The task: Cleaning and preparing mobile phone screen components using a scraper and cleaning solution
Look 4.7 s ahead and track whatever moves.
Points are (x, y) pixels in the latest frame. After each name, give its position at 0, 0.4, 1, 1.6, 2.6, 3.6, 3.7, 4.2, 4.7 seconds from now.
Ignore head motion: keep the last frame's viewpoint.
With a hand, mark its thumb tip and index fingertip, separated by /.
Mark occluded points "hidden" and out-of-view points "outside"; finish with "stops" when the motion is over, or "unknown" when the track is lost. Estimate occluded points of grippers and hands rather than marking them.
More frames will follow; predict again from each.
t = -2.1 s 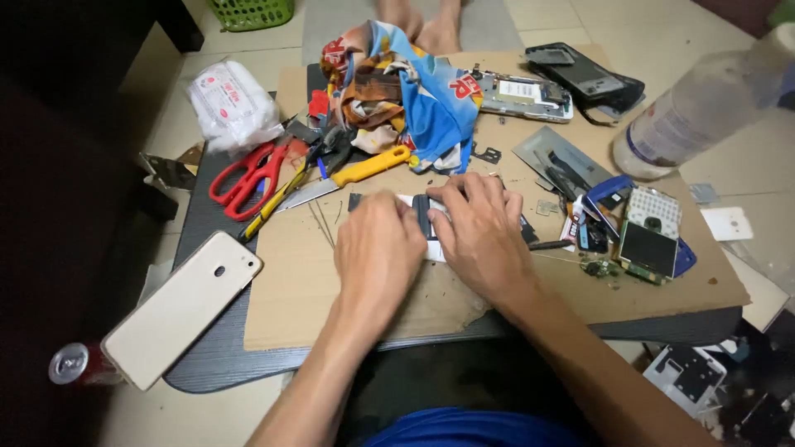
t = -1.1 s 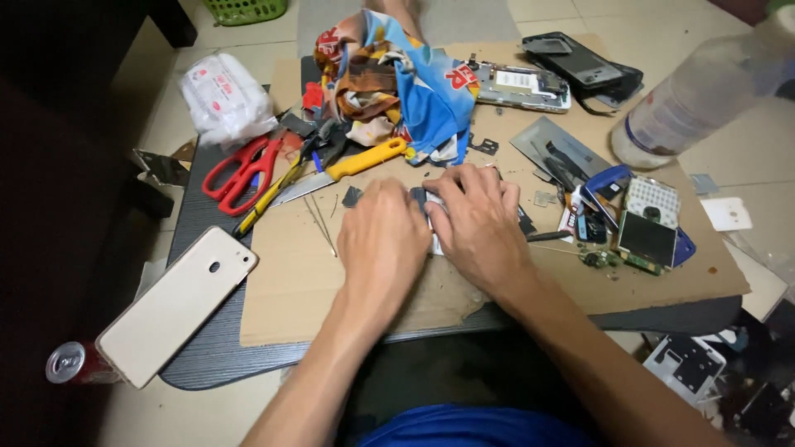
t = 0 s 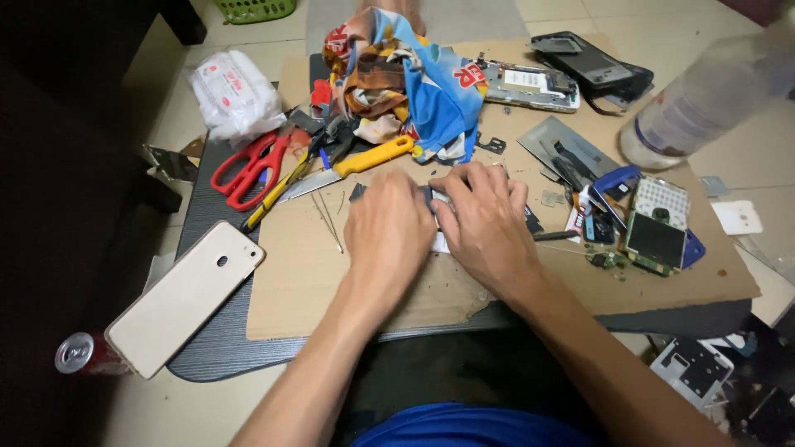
left hand: (415, 197)/(411, 201) (410, 201)/(412, 205) (414, 198)/(411, 204) (412, 221)/(409, 222) (409, 194)/(406, 194) (415, 215)/(408, 218) (412, 194)/(406, 196) (412, 213)/(408, 215) (344, 154)/(342, 159)

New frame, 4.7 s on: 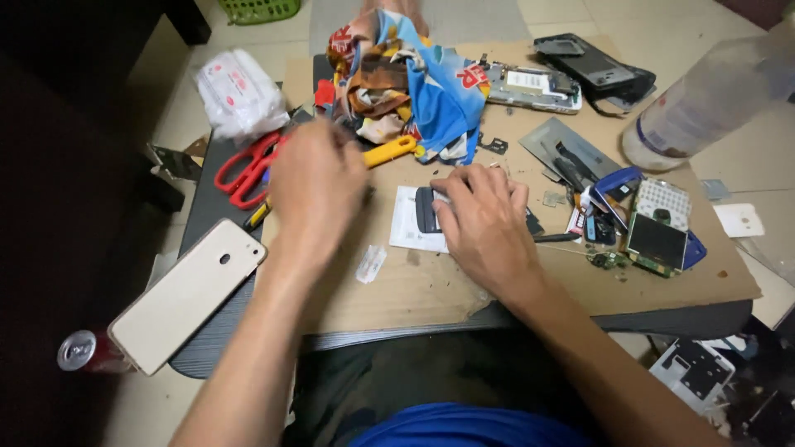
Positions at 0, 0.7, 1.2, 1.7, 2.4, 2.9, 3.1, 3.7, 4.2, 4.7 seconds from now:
small dark scraper piece: hidden hidden hidden hidden (403, 186) (419, 207) (417, 202) hidden hidden hidden
left hand: (347, 148)/(345, 153) (366, 191)/(366, 192) (415, 210)/(422, 207) (417, 197)/(416, 199) (401, 199)/(402, 184) (417, 214)/(422, 211) (410, 210)/(421, 200) (416, 207)/(417, 208) (417, 198)/(414, 203) (415, 207)/(411, 211)

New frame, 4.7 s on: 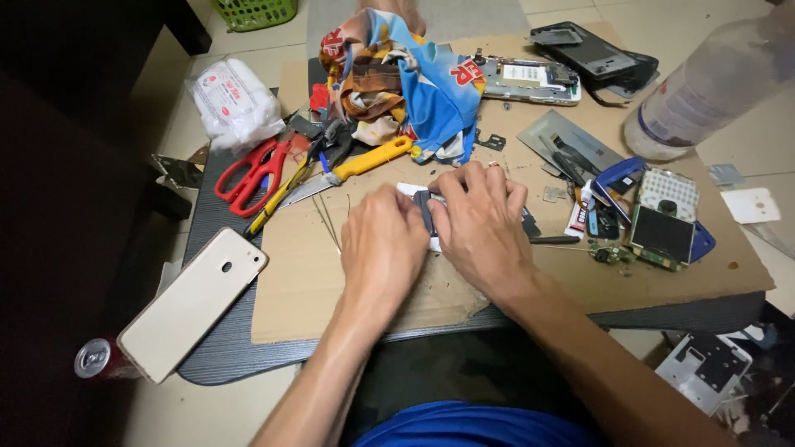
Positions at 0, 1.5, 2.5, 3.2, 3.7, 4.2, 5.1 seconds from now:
dark phone front frame: (434, 214) (434, 213) (433, 214) (433, 215) (439, 219) (451, 221) (454, 220)
white paper packet: (434, 240) (434, 240) (434, 240) (434, 240) (402, 242) (402, 247) (428, 241)
left hand: (411, 212)/(408, 215) (416, 226)/(411, 229) (406, 206)/(404, 213) (416, 209)/(412, 212) (400, 208)/(401, 208) (415, 224)/(415, 217) (420, 227)/(419, 228)
right hand: (431, 200)/(431, 191) (431, 200)/(433, 192) (430, 201)/(428, 193) (431, 201)/(431, 193) (432, 211)/(433, 200) (440, 219)/(443, 192) (447, 217)/(441, 196)

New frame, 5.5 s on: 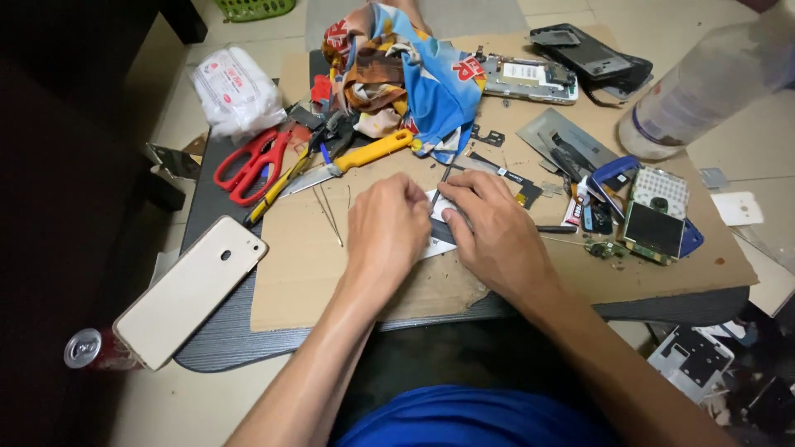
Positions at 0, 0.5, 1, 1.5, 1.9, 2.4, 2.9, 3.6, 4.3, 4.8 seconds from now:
dark phone front frame: (452, 214) (456, 215) (454, 211) (454, 212) (457, 212) (454, 212) (455, 214) (454, 218) (450, 233) (451, 235)
left hand: (423, 205)/(424, 207) (423, 202)/(424, 207) (422, 204)/(424, 208) (424, 190)/(429, 197) (422, 212)/(424, 218) (429, 198)/(429, 204) (425, 198)/(427, 201) (430, 173)/(431, 180) (427, 204)/(426, 209) (424, 236)/(424, 242)
right hand: (443, 209)/(437, 188) (446, 209)/(441, 190) (447, 210)/(446, 183) (450, 212)/(447, 186) (449, 212)/(444, 189) (447, 212)/(443, 195) (449, 212)/(445, 193) (450, 212)/(449, 209) stops

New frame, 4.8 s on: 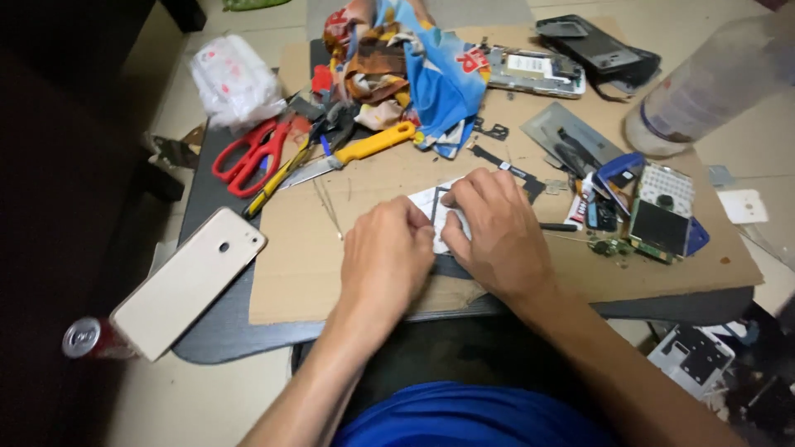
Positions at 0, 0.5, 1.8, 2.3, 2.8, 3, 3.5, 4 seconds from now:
dark phone front frame: (452, 230) (450, 230) (436, 210) stops
left hand: (424, 230)/(424, 237) (426, 205)/(429, 212) (413, 226)/(412, 228) (410, 209)/(411, 212) (417, 218)/(418, 222) (412, 206)/(411, 208) stops
right hand: (449, 210)/(446, 203) (450, 215)/(446, 208) (430, 198)/(435, 185) (437, 193)/(442, 186) stops

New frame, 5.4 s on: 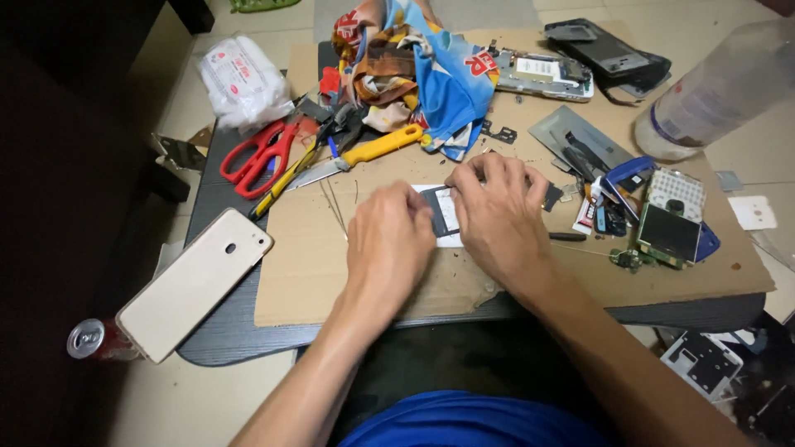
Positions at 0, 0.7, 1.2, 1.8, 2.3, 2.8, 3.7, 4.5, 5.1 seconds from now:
left hand: (424, 214)/(419, 216) (418, 197)/(417, 201) (423, 211)/(420, 213) (416, 201)/(417, 204) (418, 194)/(417, 198) (422, 208)/(419, 211) (414, 184)/(417, 187) (426, 208)/(424, 209) (397, 192)/(394, 188)

